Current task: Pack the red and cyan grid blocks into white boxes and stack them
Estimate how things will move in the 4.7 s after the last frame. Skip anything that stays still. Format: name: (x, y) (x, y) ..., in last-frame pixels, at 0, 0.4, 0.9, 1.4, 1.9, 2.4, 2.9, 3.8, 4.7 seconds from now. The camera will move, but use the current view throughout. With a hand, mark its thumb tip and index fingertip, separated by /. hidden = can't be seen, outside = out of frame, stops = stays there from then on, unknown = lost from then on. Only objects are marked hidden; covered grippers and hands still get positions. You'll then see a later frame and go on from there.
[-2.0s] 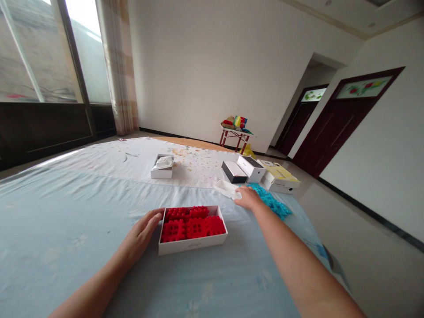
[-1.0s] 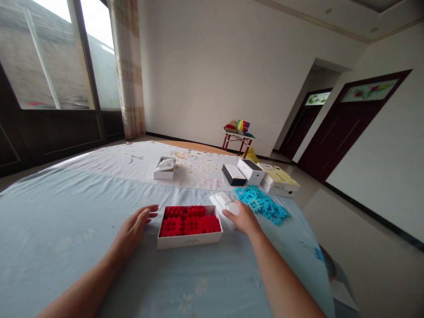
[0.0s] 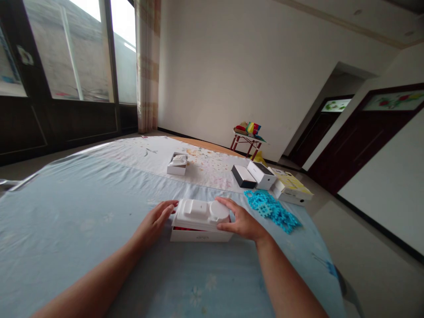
white box of red grid blocks: (201, 233) (201, 233) (201, 233) (201, 233) (204, 232) (204, 233) (203, 233) (202, 234) (215, 195)
white insert tray with round bump: (202, 214) (203, 213) (204, 214) (205, 212) (205, 213) (205, 213) (205, 214) (205, 215) (218, 183)
left hand: (173, 206)/(179, 204) (179, 214)/(182, 201) (181, 217)/(183, 203) (179, 214)/(180, 199) (181, 216)/(182, 203) (179, 213)/(180, 200) (181, 214)/(183, 202) (181, 215)/(186, 202) (171, 202)/(173, 193)
right hand: (219, 229)/(216, 199) (221, 228)/(217, 198) (221, 229)/(217, 200) (221, 230)/(226, 192) (221, 230)/(222, 198) (229, 241)/(229, 195) (226, 242)/(223, 201) (226, 245)/(220, 205) (229, 207)/(236, 184)

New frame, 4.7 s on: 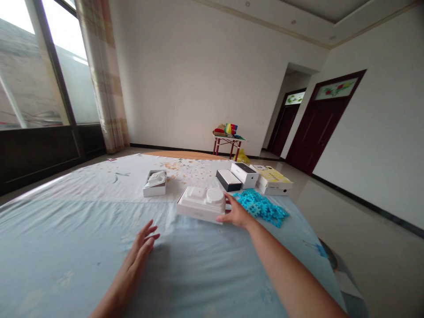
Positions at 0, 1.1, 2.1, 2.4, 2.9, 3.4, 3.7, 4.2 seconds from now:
white box of red grid blocks: (201, 211) (211, 186) (217, 184) stops
white insert tray with round bump: (202, 197) (213, 178) (217, 176) stops
open white box: (155, 188) (155, 188) (155, 188) (157, 182) (169, 220) (177, 235) (179, 237) (203, 238)
white rectangular insert tray: (157, 178) (157, 178) (157, 178) (157, 178) (168, 211) (178, 228) (186, 215) (190, 189)
left hand: (149, 236)/(152, 222) (155, 240)/(161, 229) (167, 192)/(136, 191) (167, 184)/(135, 182) (172, 228)/(139, 213) (181, 252)/(142, 230) (182, 254)/(153, 229) (186, 268)/(181, 230)
right hand: (218, 220)/(220, 192) (215, 193)/(231, 185) (204, 231)/(199, 232) (203, 230)/(198, 232) (205, 225)/(201, 225) (179, 269)/(178, 233) (192, 222)/(184, 215) (212, 179)/(211, 181)

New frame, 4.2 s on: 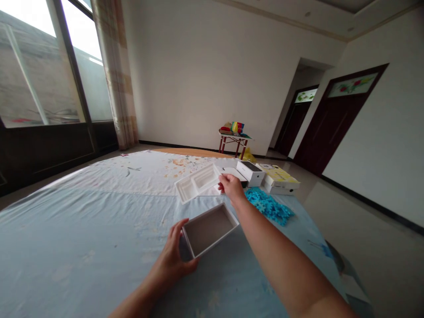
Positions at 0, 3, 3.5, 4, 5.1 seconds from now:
open white box: (209, 231) hidden hidden hidden (196, 233)
white rectangular insert tray: (197, 184) (180, 204) stops
pile of cyan grid blocks: (270, 207) (259, 236) (257, 241) stops
right hand: (219, 175)/(218, 177) (271, 201)/(270, 198) (246, 206)/(241, 205) (259, 236)/(255, 225) (230, 214)/(237, 205)

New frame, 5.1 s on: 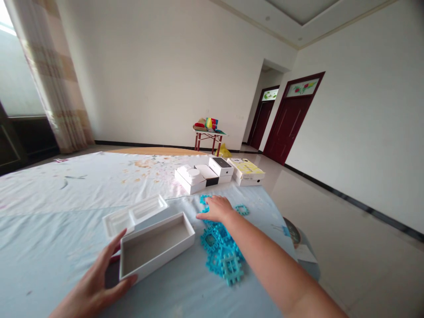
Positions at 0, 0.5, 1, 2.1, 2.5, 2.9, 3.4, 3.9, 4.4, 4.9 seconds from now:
small stack of cyan grid blocks: hidden (205, 204) (206, 202) (213, 200) (243, 210) (247, 241) (253, 226) (246, 241) (243, 229) (244, 228)
right hand: (199, 217)/(206, 205) (203, 210)/(203, 202) (203, 209)/(206, 201) (213, 210)/(213, 196) (242, 216)/(243, 202) (242, 251)/(242, 227) (248, 233)/(248, 215) (243, 252)/(243, 228) (241, 234)/(243, 221) (241, 236)/(242, 219)

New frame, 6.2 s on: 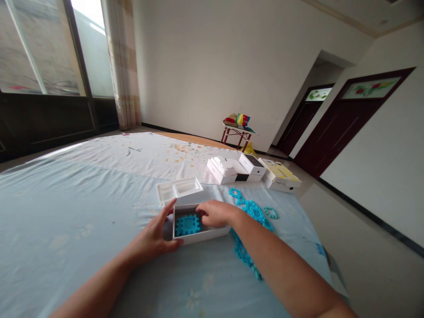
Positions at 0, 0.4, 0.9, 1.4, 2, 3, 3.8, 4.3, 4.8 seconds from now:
small stack of cyan frame blocks: hidden hidden hidden hidden (259, 196) (260, 197) (255, 210) (256, 201) (258, 197)
left hand: (177, 240)/(175, 201) (178, 239)/(175, 201) (179, 234)/(175, 200) (179, 231)/(171, 200) (177, 232)/(172, 200) (178, 230)/(173, 200) stops
right hand: (205, 220)/(197, 219) (198, 225)/(190, 230) (224, 200)/(215, 189) (257, 220)/(252, 205) (253, 197)/(253, 193) (255, 204)/(254, 192) (253, 221)/(248, 204) (254, 205)/(252, 196) (253, 200)/(256, 196)

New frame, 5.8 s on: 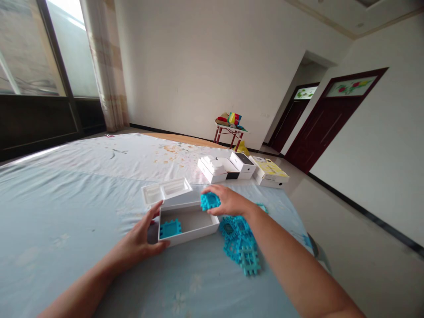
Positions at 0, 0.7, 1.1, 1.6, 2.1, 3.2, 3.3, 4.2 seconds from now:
small stack of cyan frame blocks: (210, 201) (194, 219) (193, 222) (194, 222) (194, 222) (193, 222) (192, 223) (190, 224)
right hand: (212, 212)/(203, 195) (197, 231)/(184, 212) (195, 231)/(185, 210) (201, 230)/(191, 215) (208, 229)/(191, 212) (203, 231)/(188, 214) (201, 231)/(188, 214) (204, 219)/(193, 216)

